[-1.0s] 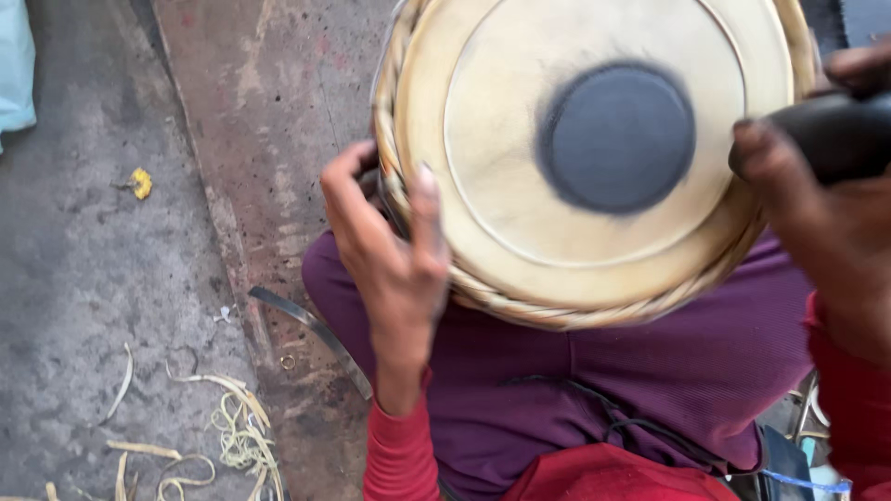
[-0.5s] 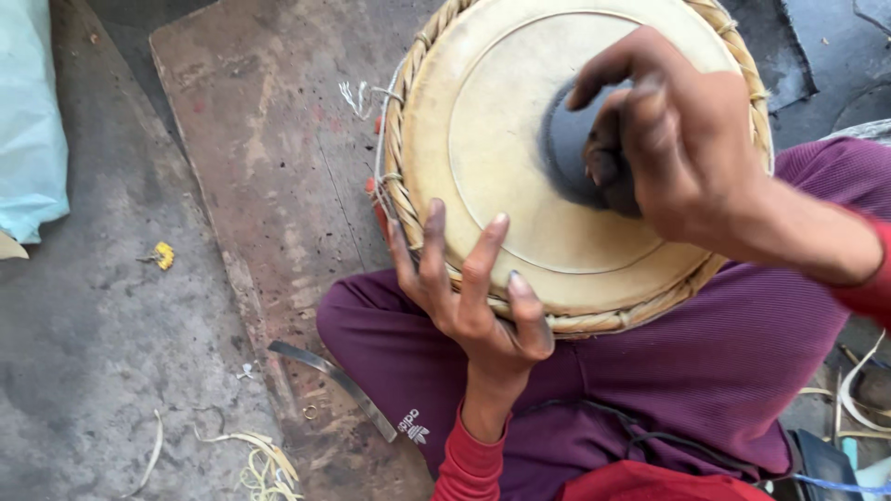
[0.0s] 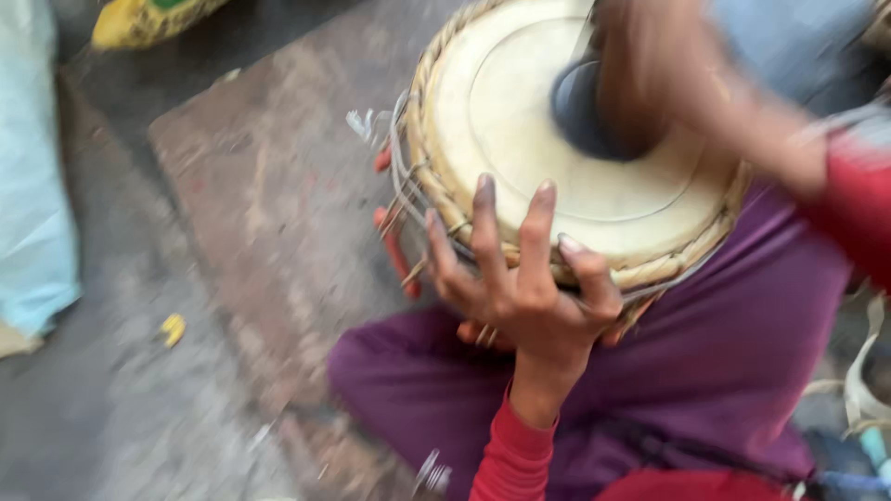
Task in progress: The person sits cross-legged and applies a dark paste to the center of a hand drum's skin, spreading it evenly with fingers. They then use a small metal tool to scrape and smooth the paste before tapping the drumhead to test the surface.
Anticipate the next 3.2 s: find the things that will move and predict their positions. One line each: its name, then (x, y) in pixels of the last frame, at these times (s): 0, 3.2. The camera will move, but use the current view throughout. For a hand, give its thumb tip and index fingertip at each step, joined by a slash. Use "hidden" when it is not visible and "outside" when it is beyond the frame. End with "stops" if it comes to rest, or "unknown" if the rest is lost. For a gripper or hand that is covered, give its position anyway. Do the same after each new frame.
hand drum with cream skin and black center: (578, 146) (564, 197)
left hand: (560, 249)/(538, 191) (531, 369)/(428, 360)
right hand: (607, 26)/(608, 12) outside/(634, 13)

